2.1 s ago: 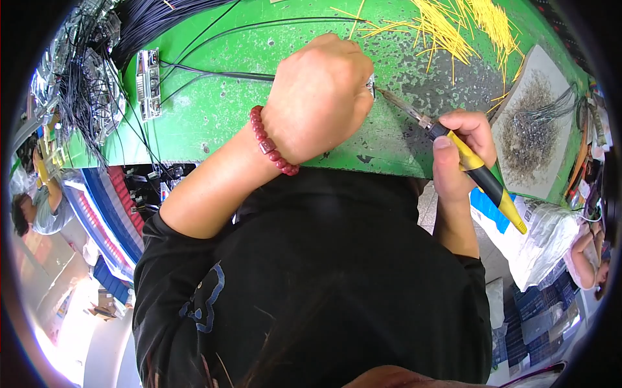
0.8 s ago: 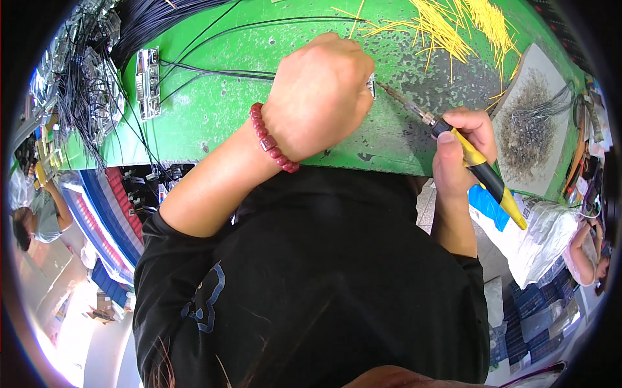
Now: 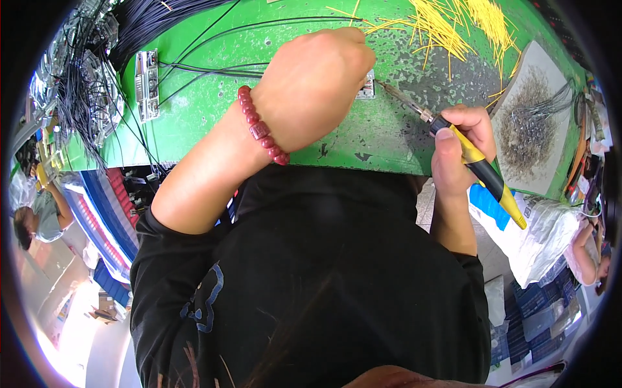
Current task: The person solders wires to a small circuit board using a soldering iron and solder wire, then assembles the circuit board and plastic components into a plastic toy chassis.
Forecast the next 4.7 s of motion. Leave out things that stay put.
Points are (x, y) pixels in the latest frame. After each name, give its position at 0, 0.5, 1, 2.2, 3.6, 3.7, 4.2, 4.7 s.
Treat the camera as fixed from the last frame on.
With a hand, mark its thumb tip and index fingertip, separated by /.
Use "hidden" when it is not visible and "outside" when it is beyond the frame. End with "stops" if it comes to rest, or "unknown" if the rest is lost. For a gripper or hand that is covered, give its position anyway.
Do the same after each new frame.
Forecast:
yellow and black soldering iron: (465, 148) (464, 147) (470, 149) (475, 146) (447, 117) (453, 131) (466, 129) (441, 123)
long black wire: (253, 24) (253, 24) (253, 24) (203, 24) (221, 70) (223, 70) (227, 72) (232, 70)
left hand: (357, 73)/(349, 69) (358, 72)/(348, 68) (357, 69)/(346, 69) outside (344, 96)/(343, 90) (343, 93)/(341, 91) (348, 99)/(341, 98) (349, 109)/(348, 105)
right hand: (437, 127)/(447, 116) (435, 127)/(446, 115) (454, 133)/(460, 116) (462, 129)/(467, 102) (391, 90)/(416, 56) (392, 97)/(427, 65) (412, 92)/(442, 64) (391, 97)/(410, 66)

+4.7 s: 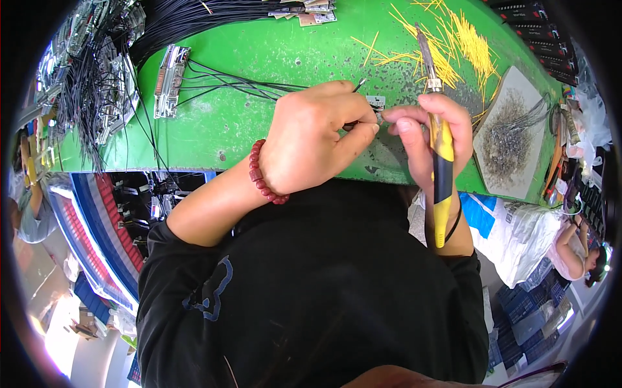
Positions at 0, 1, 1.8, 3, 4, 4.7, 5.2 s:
yellow and black soldering iron: (440, 139) (503, 189) (505, 195) (447, 178) (452, 177) (452, 175) (449, 171)
long black wire: (264, 82) (287, 46) (289, 48) (281, 47) stops
left hand: (367, 127)/(367, 123) (361, 116)/(364, 113) (361, 115)/(361, 113) (369, 115)/(366, 114) (368, 113)/(366, 114) stops
right hand: (402, 118)/(419, 95) (507, 196)/(499, 142) (502, 175)/(505, 169) (432, 166)/(438, 155) (439, 164)/(441, 154) (437, 161)/(440, 152) (432, 158)/(437, 147)

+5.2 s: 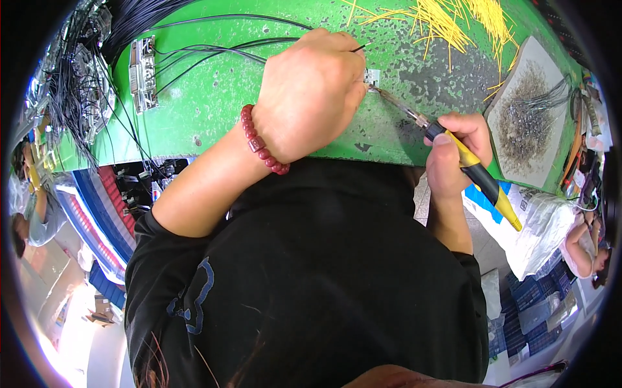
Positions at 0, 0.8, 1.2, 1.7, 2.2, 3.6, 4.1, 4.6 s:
yellow and black soldering iron: (459, 152) (429, 70) (430, 102) (432, 105) (435, 111) (458, 154) (464, 156) (465, 155)
right hand: (437, 135)/(444, 122) (379, 45)/(392, 11) (388, 77)/(405, 48) (390, 80)/(405, 53) (399, 82)/(409, 55) (439, 138)/(448, 124) (448, 141)/(453, 126) (449, 142)/(454, 128)

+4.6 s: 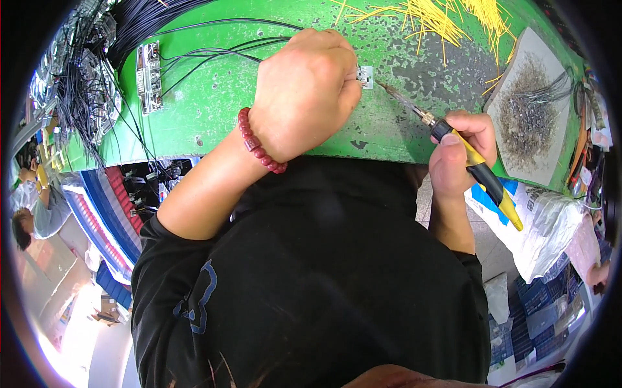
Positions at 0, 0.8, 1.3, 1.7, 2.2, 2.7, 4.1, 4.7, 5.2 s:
yellow and black soldering iron: (464, 149) (462, 146) (460, 143) (454, 141) (467, 143) (470, 143) hidden outside (440, 113)
long black wire: (245, 20) (245, 19) (244, 19) (240, 20) (236, 20) (232, 21) hidden hidden hidden
right hand: (445, 137)/(452, 123) (445, 132)/(450, 117) (440, 128)/(447, 115) (432, 124)/(442, 113) (453, 130)/(460, 114) (446, 112)/(448, 86) unknown

